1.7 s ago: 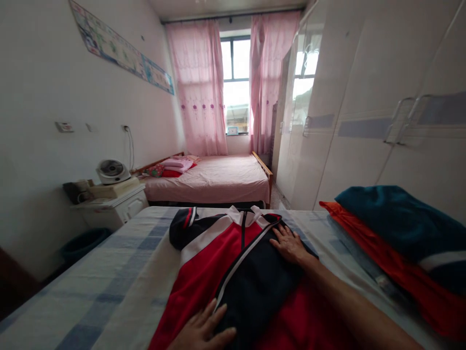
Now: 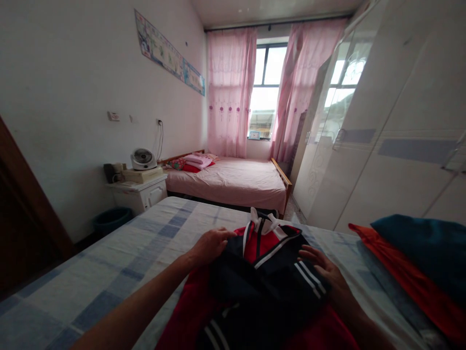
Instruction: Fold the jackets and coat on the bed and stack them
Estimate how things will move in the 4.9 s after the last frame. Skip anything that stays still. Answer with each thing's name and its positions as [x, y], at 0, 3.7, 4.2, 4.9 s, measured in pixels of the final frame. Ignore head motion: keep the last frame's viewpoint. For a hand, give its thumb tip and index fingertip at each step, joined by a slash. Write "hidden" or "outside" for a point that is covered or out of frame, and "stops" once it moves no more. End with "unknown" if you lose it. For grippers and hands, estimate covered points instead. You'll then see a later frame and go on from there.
left hand: [224, 243]/[238, 238] [210, 252]/[215, 256] [234, 225]/[233, 221] [231, 249]/[233, 236]

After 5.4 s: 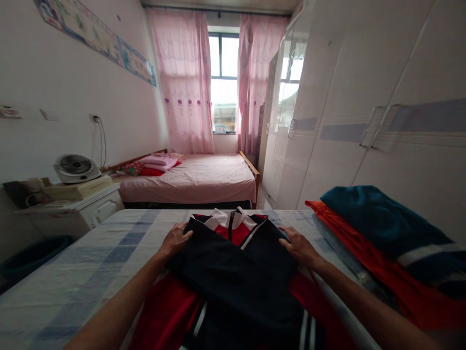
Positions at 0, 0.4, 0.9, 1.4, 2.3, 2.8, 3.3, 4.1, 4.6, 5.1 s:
red, navy and white track jacket: [233, 287] [233, 281] [234, 280] [239, 298] outside outside outside outside outside outside
left hand: [192, 230]/[191, 224] [196, 221]/[193, 218] [195, 222]/[192, 219] [192, 210]/[193, 211] outside [152, 315]/[163, 300] [172, 284]/[176, 289] [146, 330]/[146, 297] outside outside/[216, 294]
right hand: [281, 239]/[276, 229] [264, 218]/[265, 219] [260, 213]/[261, 213] [266, 211]/[266, 209] outside [337, 297]/[327, 279] [319, 271]/[315, 273] [305, 294]/[301, 271] [248, 279]/[244, 259] outside

